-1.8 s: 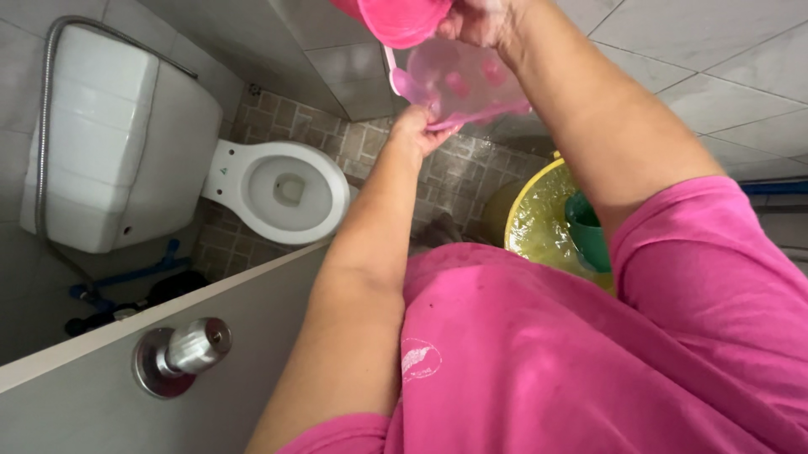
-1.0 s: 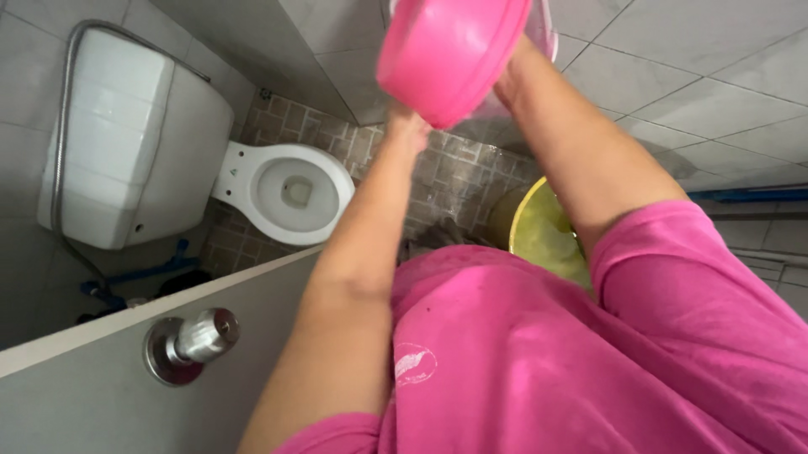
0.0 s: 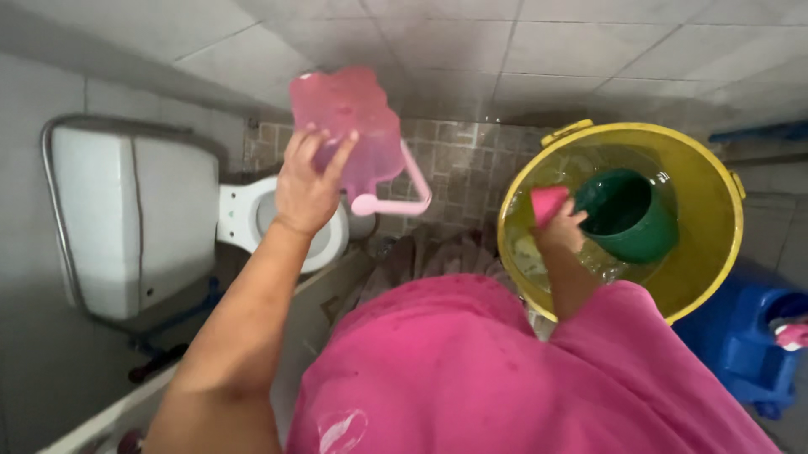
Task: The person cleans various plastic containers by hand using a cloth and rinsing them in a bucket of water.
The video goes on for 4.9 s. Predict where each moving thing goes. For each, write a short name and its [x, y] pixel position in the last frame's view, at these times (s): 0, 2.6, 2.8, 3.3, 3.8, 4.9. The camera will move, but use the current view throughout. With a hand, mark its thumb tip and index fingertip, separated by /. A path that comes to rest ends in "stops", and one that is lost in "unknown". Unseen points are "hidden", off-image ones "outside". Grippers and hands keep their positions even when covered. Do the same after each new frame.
translucent pink plastic caddy with handle: [351, 132] [360, 133] [325, 143] [363, 137] [441, 142] [389, 134]
pink water dipper: [549, 206] [165, 192] [168, 199] [175, 161] [203, 145] [252, 143]
left hand: [326, 167]/[357, 137] [316, 156]/[317, 141] [301, 169]/[265, 141] [358, 155]/[382, 120] [383, 148]/[380, 117] [357, 164]/[381, 164]
right hand: [531, 229]/[579, 200] [316, 41]/[306, 57] [316, 44]/[306, 56] [309, 51]/[313, 56] [332, 40]/[327, 51] [381, 32]/[371, 49]

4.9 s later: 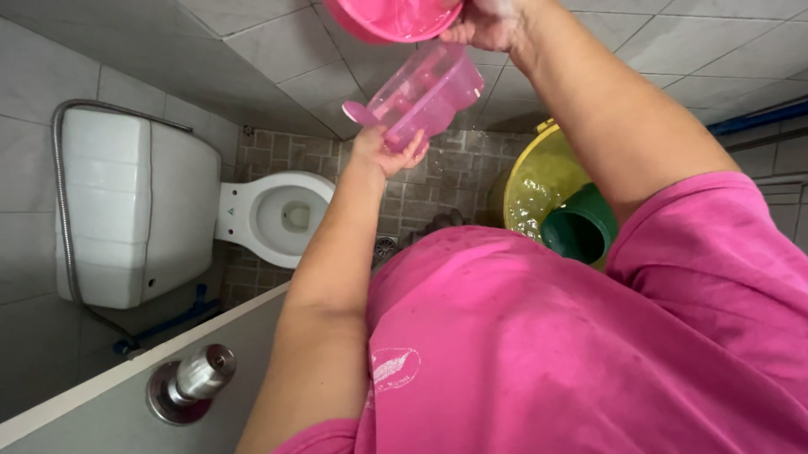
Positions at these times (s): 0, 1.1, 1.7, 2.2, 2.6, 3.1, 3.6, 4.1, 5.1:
translucent pink plastic caddy with handle: [423, 96] [491, 67] [446, 101] [470, 82] [454, 52] [453, 56] [452, 15] [513, 27] [456, 28]
pink water dipper: [393, 16] [412, 13] [595, 159] [624, 150] stops
left hand: [393, 124]/[413, 126] [431, 113]/[431, 100] [404, 129]/[400, 105] [421, 125]/[409, 95] [375, 75]/[394, 67] [392, 49]/[409, 47] [463, 57]/outside [523, 104]/[560, 14] [336, 42]/[386, 27]
right hand: outside [428, 23]/[423, 9] [598, 158]/[635, 131] [507, 96]/[526, 44] [495, 64]/outside [507, 66]/[515, 14] [499, 39]/[472, 44] [484, 4]/[459, 14] [586, 14]/outside

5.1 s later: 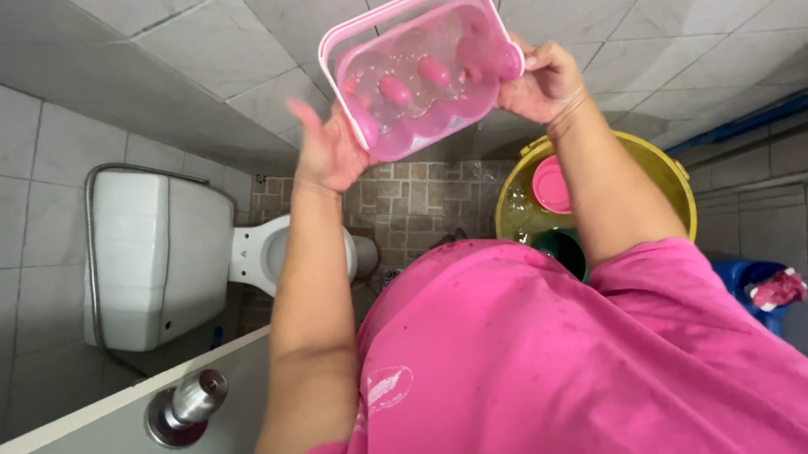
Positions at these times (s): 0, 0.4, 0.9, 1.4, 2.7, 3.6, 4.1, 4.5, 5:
translucent pink plastic caddy with handle: [419, 76] [397, 38] [426, 69] [457, 92] [476, 124] [477, 95] [468, 84] [500, 57] [503, 65]
dark gray laundry basket: hidden hidden hidden hidden outside outside outside [695, 418] [710, 421]
left hand: [314, 99]/[361, 80] [361, 86]/[321, 15] [423, 158]/[392, 68] [438, 186]/[425, 102] [465, 194]/[457, 148] [477, 171]/[460, 115] [458, 146]/[449, 87] [479, 126]/[488, 60] [477, 131]/[494, 59]
right hand: [530, 54]/[475, 35] [473, 48]/[460, 10] [475, 80]/[480, 29] [527, 126]/[519, 49] [533, 139]/[521, 94] [546, 99]/[533, 59] [634, 249]/[660, 252] [611, 415]/[609, 423] [623, 444]/[623, 449]

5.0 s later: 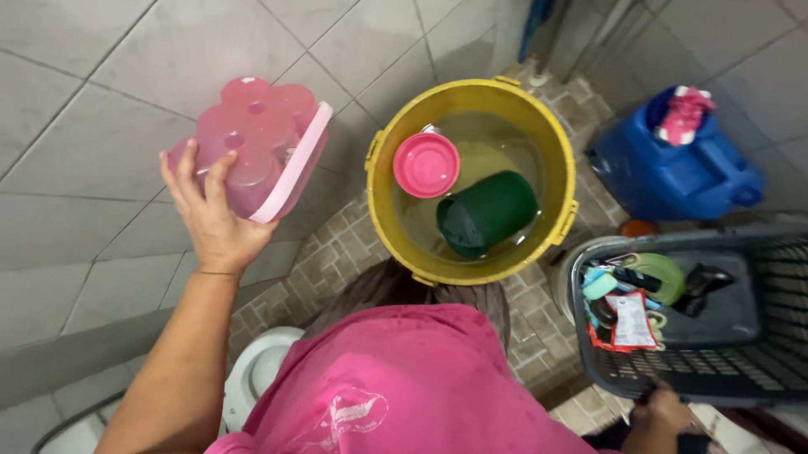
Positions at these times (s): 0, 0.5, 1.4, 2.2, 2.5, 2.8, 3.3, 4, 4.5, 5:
translucent pink plastic caddy with handle: [255, 149] [249, 178] [187, 236] [202, 226] [205, 225] [183, 226] [219, 229] [239, 228] [239, 231] [224, 233]
dark gray laundry basket: [701, 309] [708, 292] [539, 72] [482, 107] [487, 107] [505, 106] [525, 81] stops
black squeeze tube: [704, 288] [704, 288] hidden hidden hidden hidden hidden hidden [520, 28] [483, 54]
left hand: [285, 204]/[233, 156] [283, 222]/[233, 186] [234, 277]/[166, 256] [245, 266]/[178, 244] [247, 264]/[181, 242] [242, 263]/[178, 248] [240, 267]/[186, 255] [254, 268]/[209, 256] [252, 272]/[210, 253] [235, 270]/[201, 247]
right hand: [655, 364]/[661, 368] [715, 380]/[726, 385] [516, 94]/[506, 99] [475, 165]/[472, 168] [488, 155]/[487, 162] [504, 141]/[510, 155] [546, 90]/[563, 66] [541, 71]/[541, 51] [542, 52]/[552, 43] [523, 45]/[504, 34]

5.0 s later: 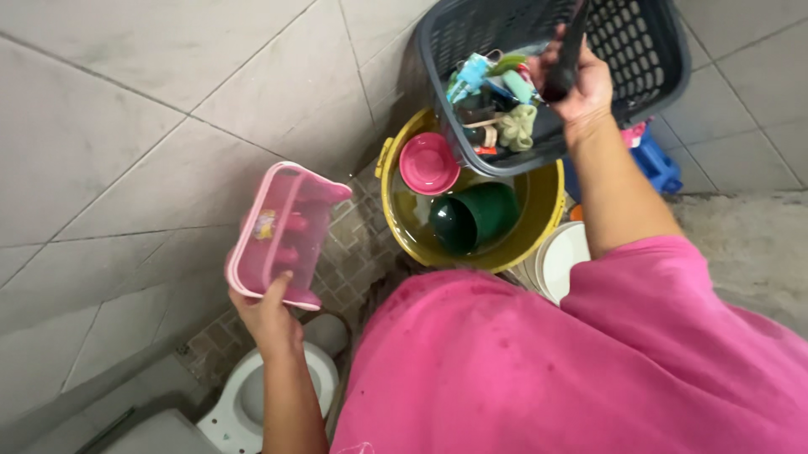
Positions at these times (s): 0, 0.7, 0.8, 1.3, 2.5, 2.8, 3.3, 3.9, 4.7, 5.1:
translucent pink plastic caddy with handle: [283, 235] [269, 234] [276, 233] [280, 228] [364, 116] [433, 5] [587, 22] [552, 27] stops
black squeeze tube: [568, 53] [598, 78] [611, 83] [617, 106] outside outside [724, 143] [558, 171] [446, 109] [386, 122]
blue plastic soap dish: hidden hidden hidden hidden outside outside [765, 121] [577, 124] [429, 138] [529, 111]
left hand: [287, 274]/[242, 251] [268, 267]/[268, 251] [274, 266]/[279, 251] [298, 267]/[239, 249] [300, 186]/[334, 181] [343, 100]/[372, 111] [519, 14]/[527, 54] [500, 59]/[493, 71] [419, 116]/[417, 105] [398, 138]/[396, 132]
right hand: [570, 44]/[551, 32] [605, 52]/[604, 59] [613, 61]/[610, 65] [612, 89]/[613, 75] outside outside [738, 169]/[757, 158] [592, 182]/[592, 163] [434, 102]/[431, 96] [531, 103]/[529, 93]

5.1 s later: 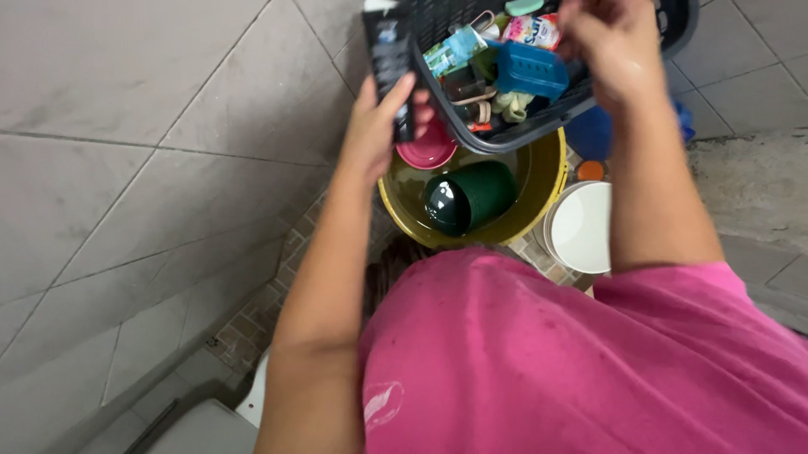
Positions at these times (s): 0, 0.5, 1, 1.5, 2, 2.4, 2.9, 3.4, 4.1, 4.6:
pink water dipper: [427, 145] [427, 145] [427, 145] [427, 145] [465, 111] [436, 108] [270, 133] [177, 55] [188, 25] [190, 29]
black squeeze tube: [391, 66] [311, 185] [316, 184] [332, 181] [323, 177] [324, 172] [304, 134] [269, 111] [311, 123] [293, 106]
dark green plastic pitcher: [468, 198] [470, 175] stops
left hand: [406, 81]/[401, 78] [323, 185]/[321, 186] [328, 193]/[324, 188] [333, 179]/[340, 183] [332, 180]/[332, 178] [325, 167]/[337, 177] [315, 122]/[322, 122] [272, 96]/[269, 98] [283, 70]/[296, 73] [268, 78]/[282, 78]
right hand: [554, 31]/[552, 21] [472, 203]/[466, 194] [476, 214]/[473, 214] [434, 154]/[432, 172] [494, 152]/[505, 157] [467, 148]/[462, 138] [388, 135]/[388, 97] [328, 92]/[346, 47] [338, 66]/[360, 20] [354, 59]/[367, 16]

